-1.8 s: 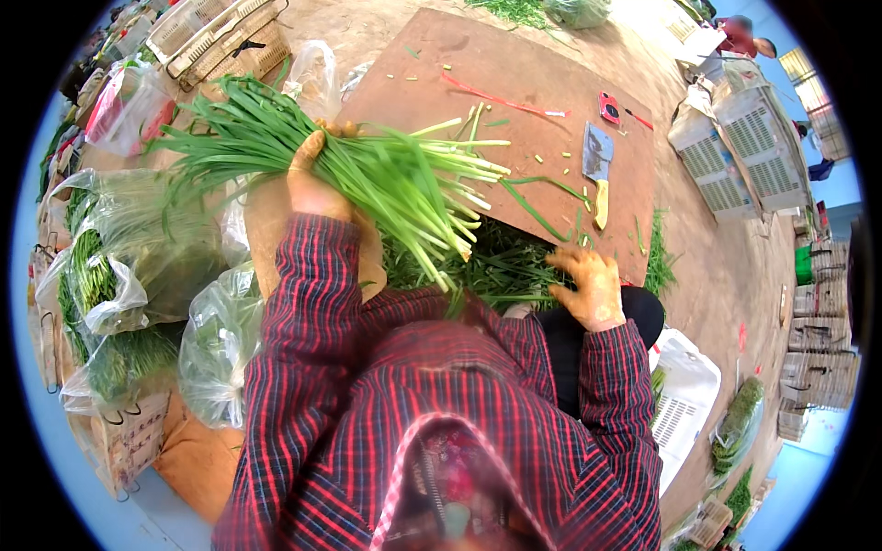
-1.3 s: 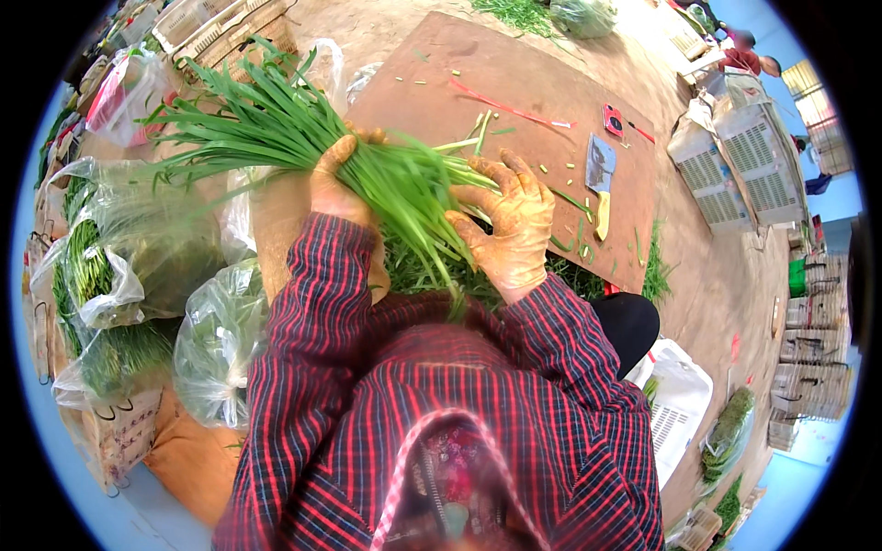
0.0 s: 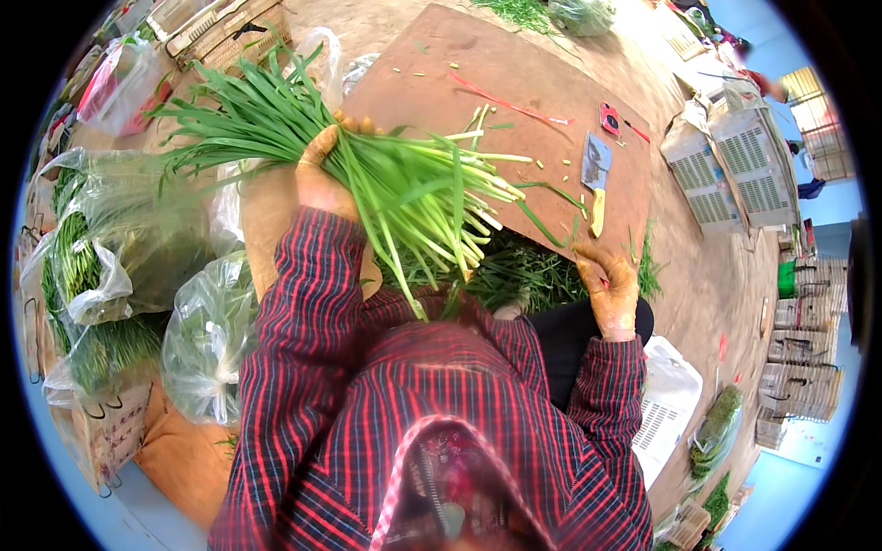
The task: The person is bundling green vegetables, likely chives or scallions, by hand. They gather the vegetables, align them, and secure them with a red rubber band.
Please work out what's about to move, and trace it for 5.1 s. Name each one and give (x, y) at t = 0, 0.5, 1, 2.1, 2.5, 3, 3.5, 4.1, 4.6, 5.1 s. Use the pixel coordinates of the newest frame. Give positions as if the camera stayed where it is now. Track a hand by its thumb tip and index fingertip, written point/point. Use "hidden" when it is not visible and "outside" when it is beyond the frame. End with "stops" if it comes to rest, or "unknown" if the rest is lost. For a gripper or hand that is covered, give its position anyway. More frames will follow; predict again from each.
bunch of green chives: (345, 152) (353, 152) (355, 154) (334, 155) (345, 157) (317, 153) (338, 149) (338, 155) (333, 153) (340, 150)
left hand: (332, 134)/(338, 120) (353, 140)/(358, 128) (358, 140)/(364, 126) (338, 137)/(339, 122) (354, 141)/(359, 128) (295, 132)/(304, 118) (348, 134)/(351, 121) (343, 134)/(346, 122) (330, 133)/(340, 127) (344, 137)/(345, 124)
right hand: (577, 267)/(578, 257) (475, 233)/(472, 198) (475, 230)/(480, 220) (437, 236)/(459, 195) (434, 245)/(438, 215) (519, 279)/(525, 272) (427, 210)/(435, 185) (451, 223)/(449, 213) (555, 280)/(552, 275) (428, 219)/(442, 200)

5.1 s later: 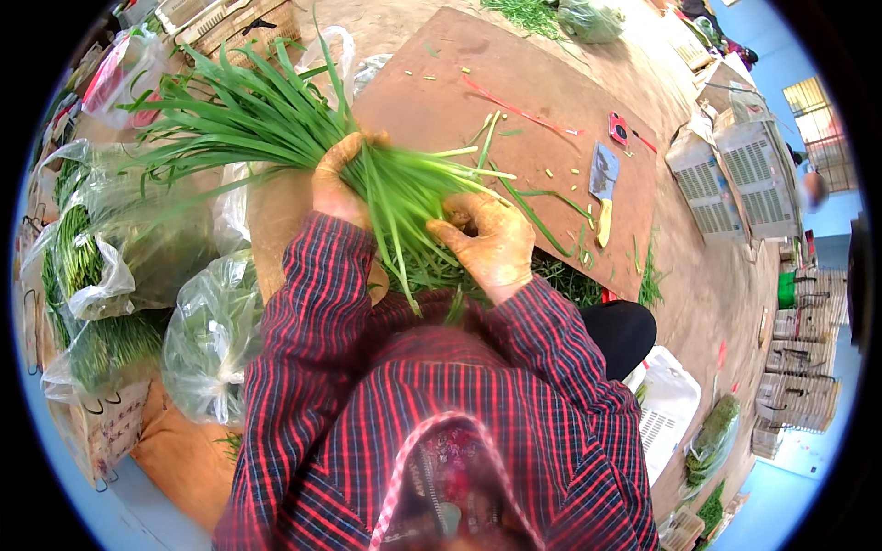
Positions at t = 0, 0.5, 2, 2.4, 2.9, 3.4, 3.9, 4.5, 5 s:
bunch of green chives: (353, 156) (347, 161) (648, 153) (536, 100) (497, 92) (467, 90) (469, 92) stops
left hand: (358, 143)/(358, 130) (354, 143)/(358, 129) (573, 193)/(565, 132) (533, 161)/(530, 137) (524, 116)/(522, 103) (524, 124)/(517, 112) (530, 131)/(524, 120) stops
right hand: (440, 228)/(454, 209) (445, 221)/(450, 216) (615, 165)/(619, 141) (538, 140)/(559, 107) (609, 119)/(608, 114) (610, 124)/(628, 127) stops

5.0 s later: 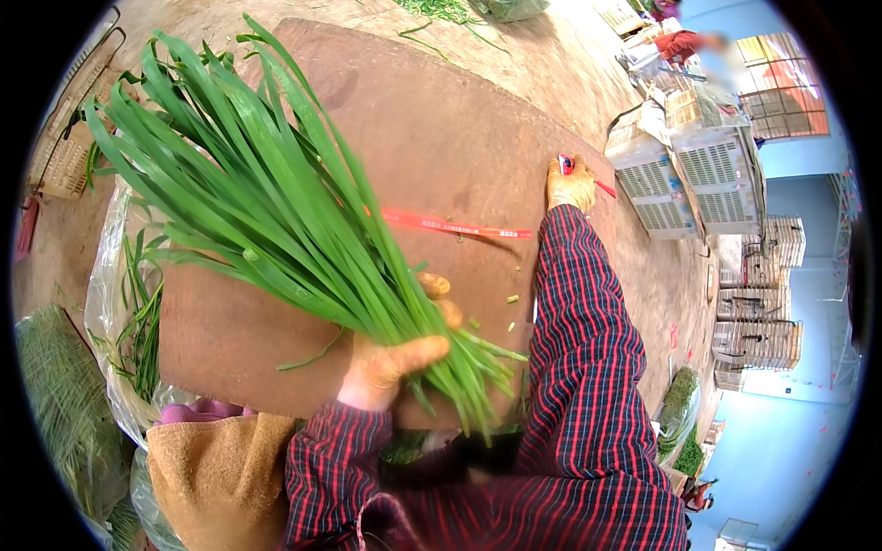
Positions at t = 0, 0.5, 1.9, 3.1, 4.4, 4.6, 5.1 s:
bunch of green chives: (320, 259) (318, 258) (633, 340) (602, 355) (616, 333) (611, 331) (562, 286)
small red phone with strap: (566, 165) (565, 164) (573, 185) stops
left hand: (444, 348)/(430, 283) (445, 347)/(433, 284) (442, 422)/(437, 345) (485, 439)/(474, 418) (512, 485)/(500, 449) (540, 505)/(521, 448) (493, 400)/(439, 335)
right hand: (556, 163)/(581, 158) (554, 161)/(579, 156) (625, 346)/(610, 318) (601, 359)/(585, 323) (624, 324)/(621, 298) (623, 318)/(618, 296) (494, 301)/(502, 274)

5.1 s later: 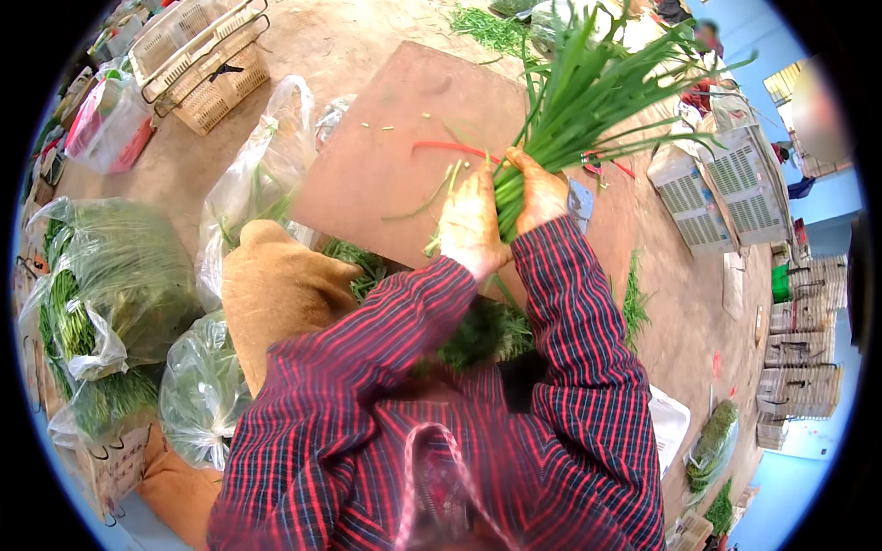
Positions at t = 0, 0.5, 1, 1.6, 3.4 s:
bunch of green chives: (544, 145) (404, 117) (371, 116) (450, 123) (438, 145)
red tie band: (469, 150) (469, 150) (469, 150) (475, 177) (410, 165)
left hand: (516, 233)/(483, 164) (422, 133)/(427, 134) (381, 124)/(388, 122) (460, 151)/(465, 156) (260, 261)/(250, 252)
right hand: (510, 151)/(516, 145) (491, 141)/(495, 131) (412, 323)/(400, 305) (500, 191)/(502, 185) (407, 149)/(409, 145)

